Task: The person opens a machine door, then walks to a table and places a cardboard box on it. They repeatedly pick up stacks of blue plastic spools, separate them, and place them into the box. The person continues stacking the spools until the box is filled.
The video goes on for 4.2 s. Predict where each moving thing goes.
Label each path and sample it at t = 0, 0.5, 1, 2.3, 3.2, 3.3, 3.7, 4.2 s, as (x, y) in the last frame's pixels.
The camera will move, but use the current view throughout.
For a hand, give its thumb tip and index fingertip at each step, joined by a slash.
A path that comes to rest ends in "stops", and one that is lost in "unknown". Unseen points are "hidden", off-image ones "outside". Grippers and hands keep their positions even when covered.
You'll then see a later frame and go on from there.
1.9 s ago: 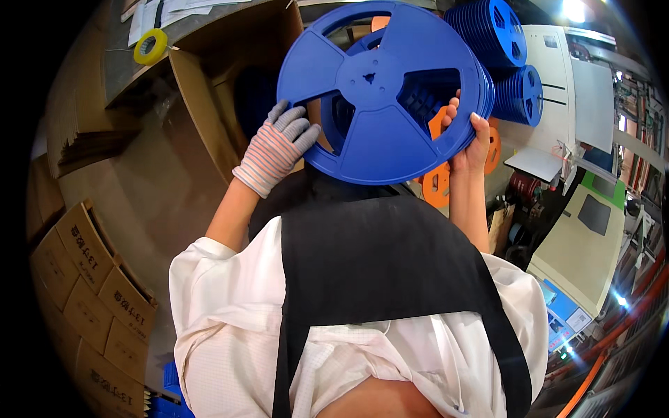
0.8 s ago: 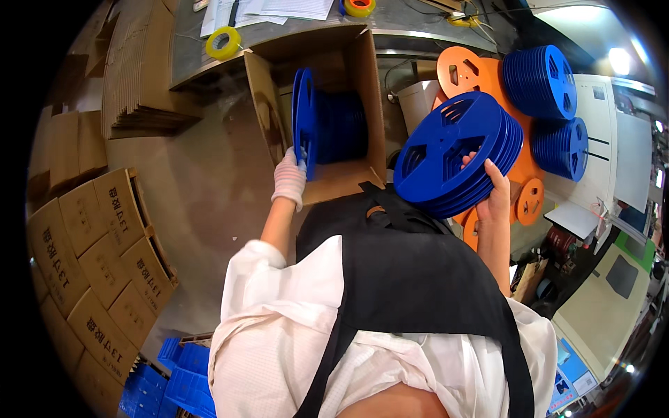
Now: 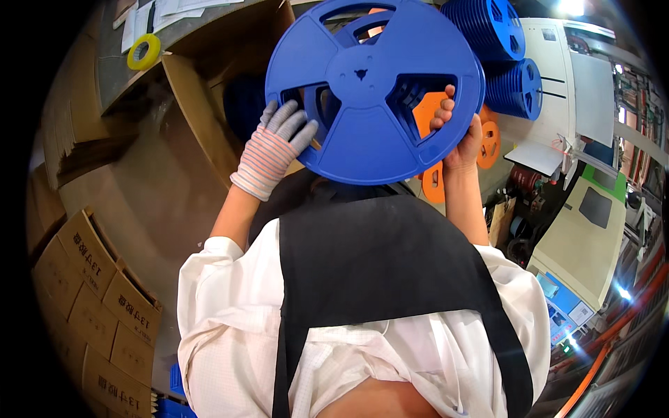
stack of blue plastic spools: (395, 94) (420, 98) (393, 102) (421, 102) (393, 97) (391, 91) (381, 86) hidden
blue plastic spool: (364, 77) (297, 78) (241, 98) hidden hidden hidden hidden hidden
blue plastic spool: hidden hidden hidden (303, 64) (219, 108) (227, 108) hidden hidden
blue plastic spool: hidden hidden hidden hidden hidden hidden (365, 82) (307, 61)
left hand: (298, 139)/(312, 121) (268, 160)/(267, 147) (247, 148)/(241, 138) (273, 156)/(272, 142) (242, 154)/(218, 133) (252, 149)/(228, 118) (295, 143)/(312, 126) (281, 149)/(287, 139)
right hand: (470, 110)/(446, 85) (439, 94)/(428, 84) (435, 94)/(421, 96) (462, 93)/(440, 83) (453, 99)/(431, 87) (461, 103)/(435, 88) (480, 113)/(449, 90) (481, 94)/(444, 78)

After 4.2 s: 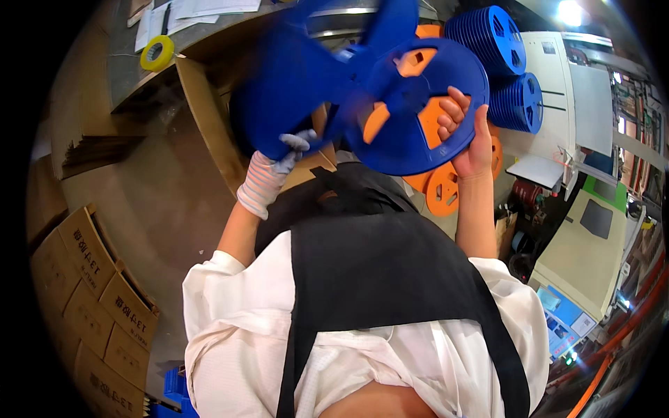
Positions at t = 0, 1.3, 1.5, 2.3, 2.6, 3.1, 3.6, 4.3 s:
blue plastic spool: (414, 104) (402, 86) (404, 80) (332, 86) (303, 102) (221, 119) (246, 112) hidden
left hand: (295, 154)/(302, 145) (291, 155)/(273, 119) (306, 149)/(296, 117) (285, 136)/(298, 135) (223, 150)/(242, 162) (226, 144)/(235, 155) (275, 153)/(252, 143) (335, 198)/(321, 193)
right hand: (486, 107)/(452, 92) (487, 125)/(466, 111) (492, 126)/(473, 113) (484, 96)/(434, 72) (485, 111)/(453, 89) (462, 113)/(437, 101) (463, 116)/(447, 113) (470, 19)/(478, 28)

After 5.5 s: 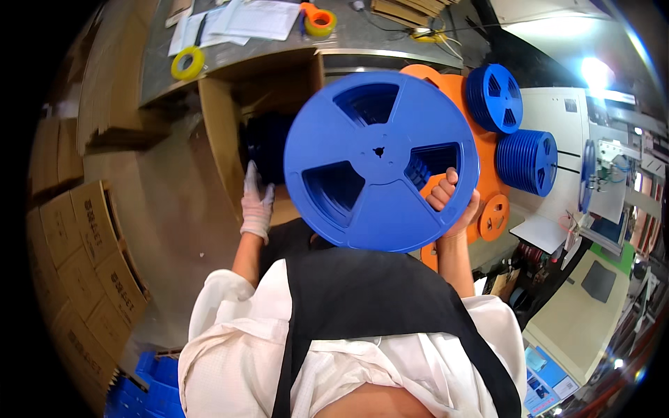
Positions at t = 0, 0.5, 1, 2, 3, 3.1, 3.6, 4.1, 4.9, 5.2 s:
stack of blue plastic spools: (380, 157) (356, 168) (360, 173) (402, 191) (402, 200) (402, 199) (401, 197) (389, 186) (385, 198) (374, 195)
blue plastic spool: hidden hidden hidden (367, 189) (237, 156) (242, 151) hidden hidden hidden hidden
blue plastic spool: hidden hidden hidden hidden hidden hidden hidden (362, 189) (248, 156) (239, 155)
left hand: (271, 187)/(253, 165) (278, 218)/(291, 205) (319, 187)/(314, 149) (296, 230)/(309, 219) (239, 205)/(235, 193) (237, 201)/(235, 187) (264, 181)/(243, 157) (295, 204)/(307, 197) (240, 226)/(239, 217) (234, 217)/(231, 210)
right hand: (475, 186)/(455, 177) (457, 210)/(429, 205) (457, 229)/(433, 220) (457, 192)/(431, 184) (461, 217)/(442, 209) (462, 218)/(443, 210) (463, 237)/(442, 227) (472, 239)/(446, 233) (429, 208)/(411, 203) (422, 204)/(403, 201)

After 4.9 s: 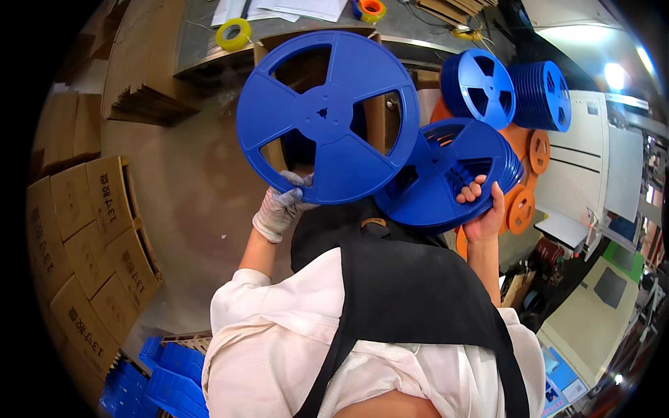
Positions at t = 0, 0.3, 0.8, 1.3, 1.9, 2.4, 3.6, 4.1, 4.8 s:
stack of blue plastic spools: (450, 173) (438, 170) (443, 165) (453, 163) (448, 139) (450, 147) (487, 147) (463, 158) (474, 154)
blue plastic spool: (324, 114) (306, 116) (273, 112) (281, 118) hidden hidden hidden hidden hidden
small bunch of blue spools: hidden hidden hidden hidden hidden (305, 125) (330, 115) (354, 120) (323, 113)
left hand: (302, 191)/(301, 181) (290, 184)/(287, 175) (275, 155)/(272, 148) (306, 139)/(286, 118) (412, 148)/(394, 122) (287, 143)/(345, 124) (350, 125)/(347, 121) (376, 142)/(393, 127) (285, 116)/(326, 101)
right hand: (496, 182)/(480, 177) (490, 179)/(473, 174) (491, 179)/(476, 173) (501, 190)/(486, 184) (520, 200)/(497, 192) (488, 170)/(469, 163) (550, 204)/(524, 192) (476, 181)/(468, 162) (521, 198)/(515, 178)

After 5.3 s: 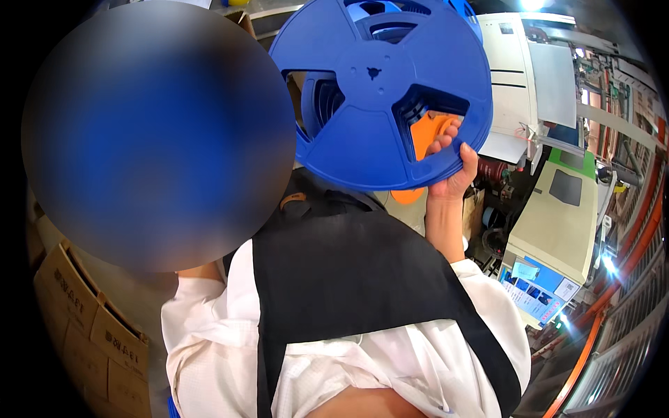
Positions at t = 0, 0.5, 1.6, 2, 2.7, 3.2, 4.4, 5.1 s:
stack of blue plastic spools: (382, 86) (326, 92) (412, 17) (388, 27) (382, 29) (382, 29) hidden hidden
small bunch of blue spools: (172, 152) (250, 99) (245, 116) (229, 179) (205, 170) (258, 103) (213, 130) hidden
row of blue plastic spools: (213, 132) (213, 132) (213, 132) (213, 132) (218, 109) (204, 124) (212, 122) (214, 119)
left hand: (162, 154)/(176, 149) (331, 109)/(328, 102) (240, 141)/(269, 110) (227, 195)/(243, 173) (202, 176)/(211, 173) (254, 117)/(239, 118) (223, 130)/(216, 137) (208, 135)/(199, 128)
right hand: (463, 148)/(454, 121) (324, 183)/(327, 141) (377, 44)/(392, 33) (369, 59)/(381, 42) (249, 128)/(267, 110) (229, 160)/(231, 147) (225, 124)/(228, 103) (238, 131)/(239, 109)

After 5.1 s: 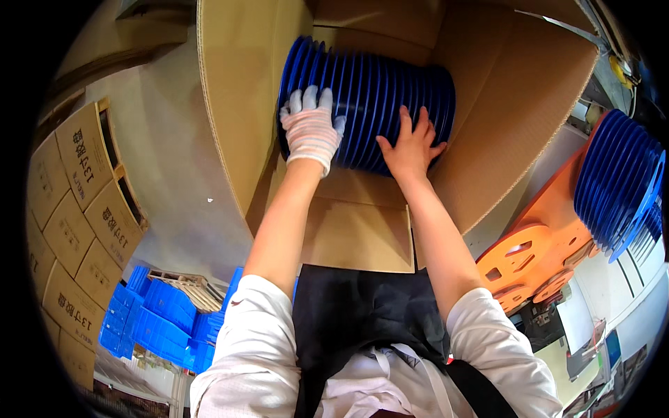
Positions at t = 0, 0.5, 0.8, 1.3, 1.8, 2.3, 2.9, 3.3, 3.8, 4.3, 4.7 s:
row of blue plastic spools: (366, 110) (367, 108) (367, 109) (363, 111) (365, 113) (360, 111) (340, 107) stops
stack of blue plastic spools: (621, 182) (621, 182) (621, 182) (621, 182) (621, 182) (621, 182) (621, 182) (622, 177) (606, 175) (628, 336) outside
left hand: (338, 116)/(328, 94) (335, 152)/(325, 121) (329, 142)/(315, 114) (367, 130)/(368, 106) (364, 151)/(363, 124) (339, 145)/(322, 112) (323, 242)/(307, 219) (359, 256)/(348, 239) (366, 275)/(356, 259) (336, 268)/(327, 243) unknown
right hand: (387, 137)/(408, 107) (386, 170)/(408, 135) (410, 130)/(432, 110) (409, 132)/(411, 111) (385, 169)/(395, 138) (387, 237)/(395, 206) (575, 278)/(605, 267) (572, 202)/(577, 188) (561, 184)/(565, 171) unknown

